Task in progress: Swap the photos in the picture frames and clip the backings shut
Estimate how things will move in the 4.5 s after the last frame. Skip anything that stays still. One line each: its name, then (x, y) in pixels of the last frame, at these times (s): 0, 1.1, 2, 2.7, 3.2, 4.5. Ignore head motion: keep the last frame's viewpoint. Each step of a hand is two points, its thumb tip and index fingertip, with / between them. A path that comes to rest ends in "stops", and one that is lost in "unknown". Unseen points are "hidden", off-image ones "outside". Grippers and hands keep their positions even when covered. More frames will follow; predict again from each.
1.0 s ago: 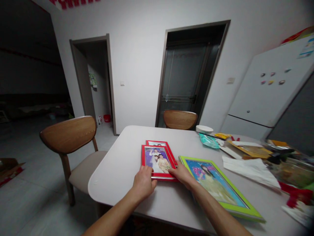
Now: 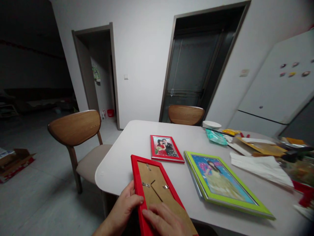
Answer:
larger red picture frame: (158, 195) (167, 192) hidden (167, 193) (165, 189) (170, 191)
larger brown backing board: (159, 193) (165, 190) hidden (164, 191) (163, 186) (124, 181)
left hand: (145, 200)/(149, 175) (147, 188)/(145, 168) unknown
right hand: (150, 235)/(140, 212) (175, 178)/(173, 181) (171, 208)/(162, 205) (159, 167)/(157, 165) (168, 195)/(165, 184) (184, 180)/(185, 164)

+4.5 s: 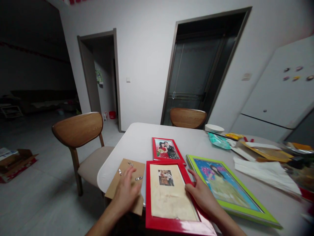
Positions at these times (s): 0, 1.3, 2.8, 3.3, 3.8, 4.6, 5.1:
purple wedding photo: (171, 192) (147, 187) (170, 189) (172, 189) (170, 193) (171, 190) (168, 190)
left hand: (137, 184)/(136, 170) (137, 192)/(130, 173) (156, 182)/(157, 172) (159, 184)/(158, 172) (173, 192)/(175, 193) (162, 235)/(165, 195) (160, 231)/(165, 219)
right hand: (187, 184)/(188, 168) (188, 194)/(184, 186) (176, 176)/(166, 174) unknown

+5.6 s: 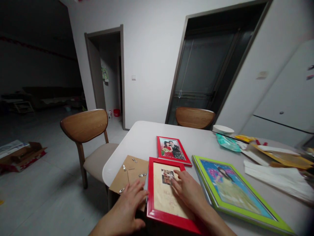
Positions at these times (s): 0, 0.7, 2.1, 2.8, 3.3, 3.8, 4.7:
larger red picture frame: (172, 193) (172, 193) (169, 187) (171, 192) (171, 190) (171, 193) (180, 172)
larger brown backing board: (130, 176) (139, 176) (169, 185) (170, 190) (169, 188) (169, 191) (181, 167)
purple wedding photo: (170, 190) (234, 181) stops
left hand: (141, 223)/(149, 192) (140, 195)/(137, 175) (169, 231)/(163, 210) (168, 233)/(162, 210) (167, 231)/(163, 211) (168, 233)/(163, 211) (182, 202)/(179, 198)
right hand: (172, 177)/(172, 171) (152, 197)/(146, 182) (174, 220)/(166, 208) (180, 188)/(178, 186) (158, 182)/(154, 180) (164, 165)/(164, 167) (188, 176)/(179, 174)

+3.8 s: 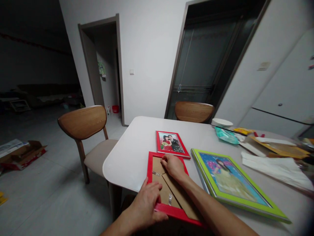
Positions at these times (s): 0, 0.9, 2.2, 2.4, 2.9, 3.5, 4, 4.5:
larger red picture frame: (171, 186) (179, 166) (233, 175) stops
smaller red picture frame: (172, 144) (172, 144) (178, 147) (172, 160) (174, 165) (175, 172) (172, 178) (171, 177)
larger brown backing board: (169, 184) (176, 160) hidden hidden hidden hidden hidden hidden
smaller brown backing board: hidden hidden hidden hidden hidden (171, 170) (170, 175) (169, 176)
photo of couple with red dress: (171, 143) (171, 143) (185, 147) (179, 160) (182, 161) hidden hidden hidden
left hand: (167, 224)/(163, 204) (182, 195)/(178, 190) (173, 166)/(168, 159) (170, 182)/(164, 173) (179, 190)/(179, 173) (155, 184)/(153, 172) (164, 207)/(162, 194) (160, 207)/(159, 198)
right hand: (163, 160)/(163, 161) (187, 170)/(178, 167) (193, 175)/(187, 165) (189, 180)/(185, 169) (191, 172)/(189, 160) (178, 182)/(176, 176) (164, 177)/(161, 173) (159, 163)/(158, 164)

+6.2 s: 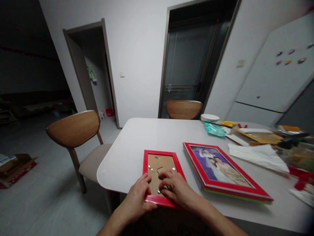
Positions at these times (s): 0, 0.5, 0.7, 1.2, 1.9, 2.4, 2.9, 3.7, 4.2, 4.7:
smaller red picture frame: (164, 177) (167, 178) (169, 176) (169, 176) (167, 178) (173, 173) (167, 179) stops
smaller brown backing board: (163, 174) (164, 172) (154, 168) (151, 176) (125, 172) (115, 174) stops
photo of couple with red dress: hidden hidden (170, 160) (170, 160) (165, 177) (166, 167) (139, 169) (144, 174) (142, 163) (168, 170)
left hand: (154, 209)/(153, 197) (154, 191)/(152, 174) (147, 172)/(145, 164) (141, 172)/(141, 173) (125, 172)/(124, 163) (178, 196)/(165, 166) (132, 176)/(129, 163) (138, 192)/(136, 174) (142, 181)/(147, 163) (151, 172)/(147, 161)
right hand: (164, 189)/(160, 188) (170, 179)/(164, 168) (163, 174)/(159, 164) (168, 176)/(165, 173) (181, 174)/(178, 162) (182, 161)/(184, 150) (183, 171)/(180, 160) (157, 171)/(156, 162) (150, 161)/(146, 159) (177, 162)/(174, 154)

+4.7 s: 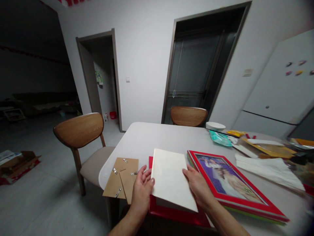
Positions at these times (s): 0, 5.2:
photo of couple with red dress: (172, 178) (162, 182)
left hand: (155, 179)/(150, 167) (114, 201)/(124, 186)
right hand: (181, 170)/(178, 162) (162, 198)/(156, 193)

